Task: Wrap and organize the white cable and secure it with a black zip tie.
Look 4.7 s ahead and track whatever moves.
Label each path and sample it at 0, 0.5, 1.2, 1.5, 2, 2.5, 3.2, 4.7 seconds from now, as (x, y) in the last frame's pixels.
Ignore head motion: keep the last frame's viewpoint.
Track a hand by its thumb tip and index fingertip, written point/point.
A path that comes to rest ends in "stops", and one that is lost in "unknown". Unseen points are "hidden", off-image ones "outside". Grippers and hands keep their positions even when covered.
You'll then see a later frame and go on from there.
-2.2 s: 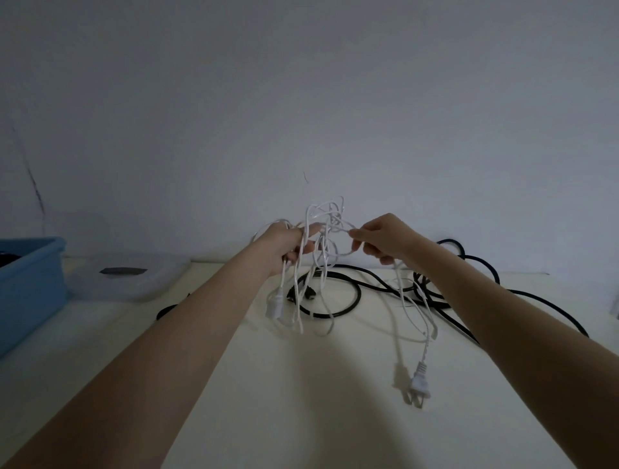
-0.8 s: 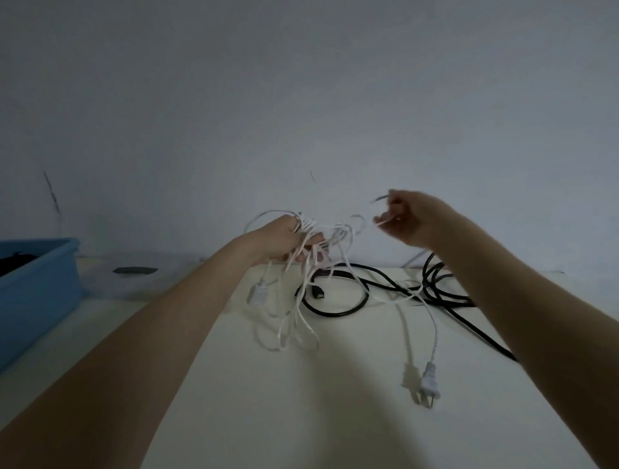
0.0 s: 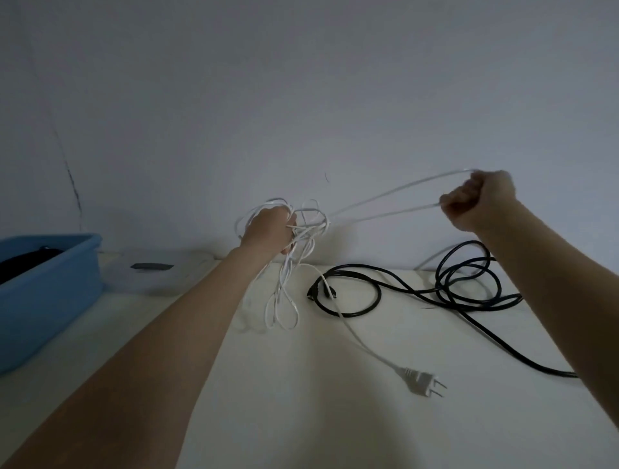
white extension cable: (304, 232) (312, 258) (298, 260) (318, 261) (326, 243) (313, 254) (312, 240) (320, 180)
left hand: (284, 225)/(288, 237) (309, 236)/(302, 250) (288, 243)/(285, 241) (306, 244)/(314, 230) (310, 228)/(321, 211) (284, 229)/(278, 249) (287, 182)/(290, 202) (247, 197)/(245, 187)
right hand: (465, 184)/(481, 187) (363, 270)/(349, 243) (438, 240)/(446, 239) (345, 268)/(327, 262) (375, 191)/(375, 212) (444, 214)/(431, 228) (330, 236)/(331, 242) (378, 159)/(386, 164)

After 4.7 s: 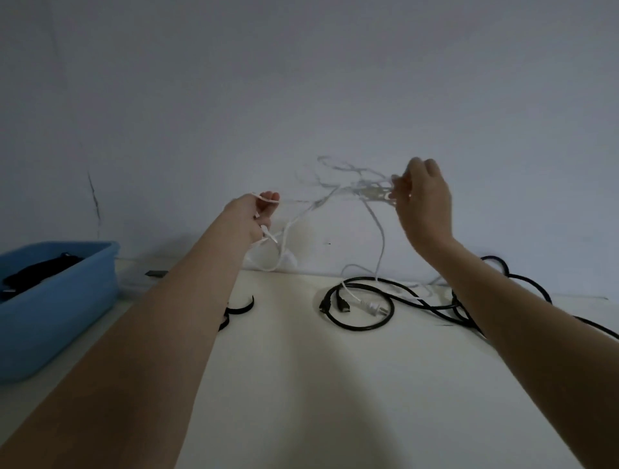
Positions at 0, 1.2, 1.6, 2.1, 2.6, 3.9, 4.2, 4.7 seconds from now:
white extension cable: (339, 193) (365, 235) (358, 261) (361, 259) (368, 251) (372, 248) (356, 246) (359, 251)
left hand: (264, 210)/(264, 200) (362, 168)/(397, 187) (341, 148)/(326, 144) (365, 232)/(355, 253) (364, 234)/(348, 246) (373, 231)/(361, 245) (348, 220)/(347, 235) (367, 201)/(357, 227)
right hand: (398, 174)/(406, 179) (363, 209)/(377, 245) (356, 274)/(350, 272) (360, 260)/(366, 256) (410, 223)/(407, 240) (399, 219)/(402, 235) (380, 212)/(378, 224) (381, 233)/(382, 245)

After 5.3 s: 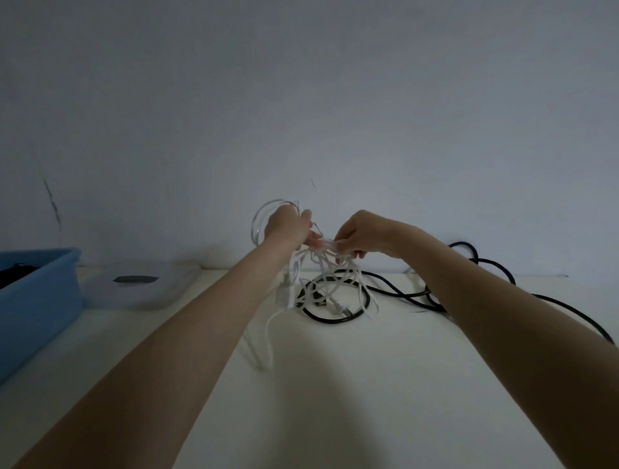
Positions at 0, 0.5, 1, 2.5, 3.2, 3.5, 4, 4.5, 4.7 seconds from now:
white extension cable: (319, 256) (325, 263) (324, 226) (328, 236) (360, 219) (327, 215) (349, 241) (325, 250) (326, 248)
left hand: (305, 209)/(309, 229) (341, 259)/(329, 247) (309, 199)/(307, 206) (314, 200)/(296, 223) (338, 245)/(339, 280) (312, 146)/(335, 143) (333, 248)/(340, 231) (322, 231)/(315, 228) (323, 229)/(313, 229)
right hand: (338, 247)/(335, 252) (340, 238)/(339, 237) (358, 231)/(371, 222) (360, 200)/(364, 215) (398, 172)/(391, 179) (364, 213)/(358, 221) (374, 211)/(369, 224) (317, 235)/(335, 232) (339, 233)/(352, 226)

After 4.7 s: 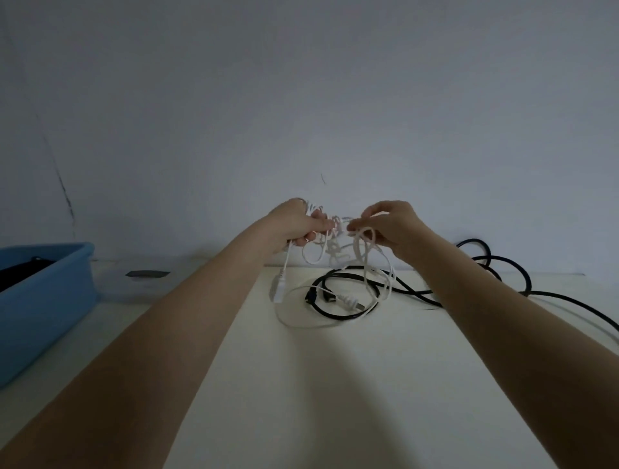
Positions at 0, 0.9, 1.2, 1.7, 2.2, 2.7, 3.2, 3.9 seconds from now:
white extension cable: (337, 244) (331, 240) (341, 246) (335, 235) (338, 243) (303, 253) (299, 235) (301, 231)
left hand: (334, 225)/(324, 225) (329, 223)/(315, 220) (354, 234)/(322, 229) (327, 207)/(316, 218) (342, 216)/(321, 227) (299, 262)/(277, 255) (302, 235)/(287, 231) (281, 215)/(269, 232)
right hand: (350, 229)/(363, 222) (361, 227)/(360, 219) (362, 219)/(340, 220) (357, 227)/(352, 233) (354, 242)/(362, 246) (484, 137)/(469, 145) (381, 175)/(376, 170) (406, 144)/(425, 169)

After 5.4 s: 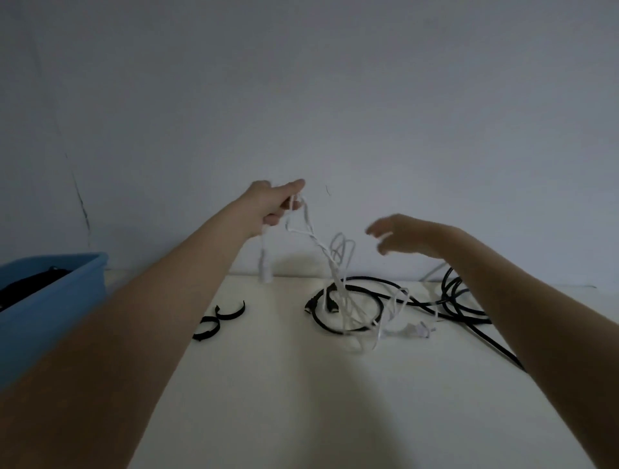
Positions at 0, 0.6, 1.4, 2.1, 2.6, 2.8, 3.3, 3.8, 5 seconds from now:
white extension cable: (334, 263) (321, 291) (379, 268) (353, 273) (348, 289) (357, 286) (357, 283) (342, 272) (356, 244)
left hand: (305, 180)/(278, 191) (287, 206)/(279, 217) (245, 123)/(229, 115) (311, 196)/(309, 225) (278, 157)/(285, 166) (258, 144)/(271, 153) (333, 257)/(338, 266) (341, 179)/(361, 161) (291, 243)/(265, 256)
right hand: (379, 250)/(366, 232) (409, 207)/(404, 216) (408, 275)/(415, 274) (352, 172)/(357, 193) (332, 261)/(339, 281) (328, 247)/(332, 266) (312, 239)/(351, 237) (333, 250)/(320, 246) (445, 198)/(439, 203)

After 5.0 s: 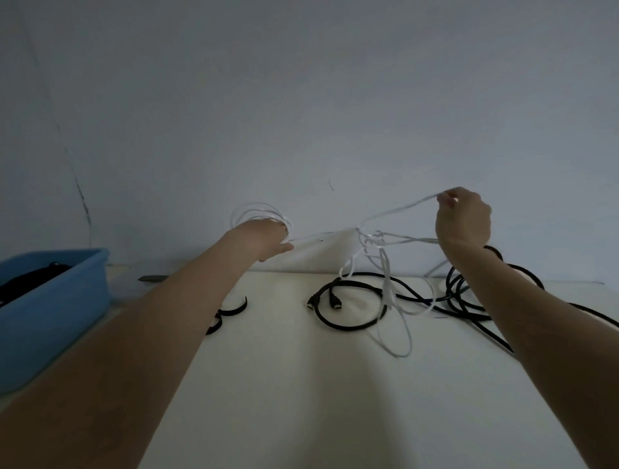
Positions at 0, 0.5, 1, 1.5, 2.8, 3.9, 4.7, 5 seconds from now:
white extension cable: (360, 240) (352, 258) (358, 262) (341, 241) (360, 259) (344, 252) (334, 270) (351, 263)
left hand: (294, 238)/(267, 252) (300, 252)/(285, 266) (325, 231)/(320, 255) (339, 137)/(346, 140) (347, 253)/(336, 263) (330, 237)/(327, 244) (340, 231)/(335, 237) (341, 255)/(339, 273)
right hand: (451, 193)/(445, 197) (401, 225)/(399, 218) (361, 227)/(357, 233) (343, 262)/(342, 269) (369, 233)/(379, 244) (362, 241)/(361, 249) (345, 270)/(341, 273) (347, 239)/(348, 234)

